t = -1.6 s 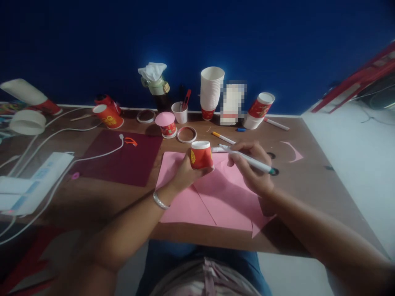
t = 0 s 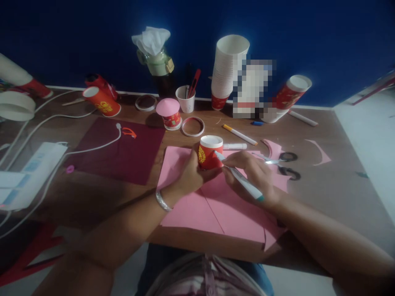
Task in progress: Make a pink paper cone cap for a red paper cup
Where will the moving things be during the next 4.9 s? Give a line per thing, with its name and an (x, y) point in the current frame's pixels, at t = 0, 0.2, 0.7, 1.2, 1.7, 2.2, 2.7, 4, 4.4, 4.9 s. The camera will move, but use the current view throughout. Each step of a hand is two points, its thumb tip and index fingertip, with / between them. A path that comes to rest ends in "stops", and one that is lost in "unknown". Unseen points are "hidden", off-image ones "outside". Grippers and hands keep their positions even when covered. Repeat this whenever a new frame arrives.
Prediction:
white marker with teal end: (241, 178) (243, 176) (245, 171) (244, 174) (244, 183) (228, 187) (229, 187) (237, 181) (232, 189) (233, 185)
right hand: (225, 167)/(223, 166) (227, 166)/(226, 165) (230, 162)/(228, 161) (228, 166)/(227, 166) (227, 171)/(225, 172) (226, 179)/(212, 174) (224, 178)/(214, 176) (227, 171)/(221, 169) (228, 180)/(217, 176) (228, 176)/(217, 173)

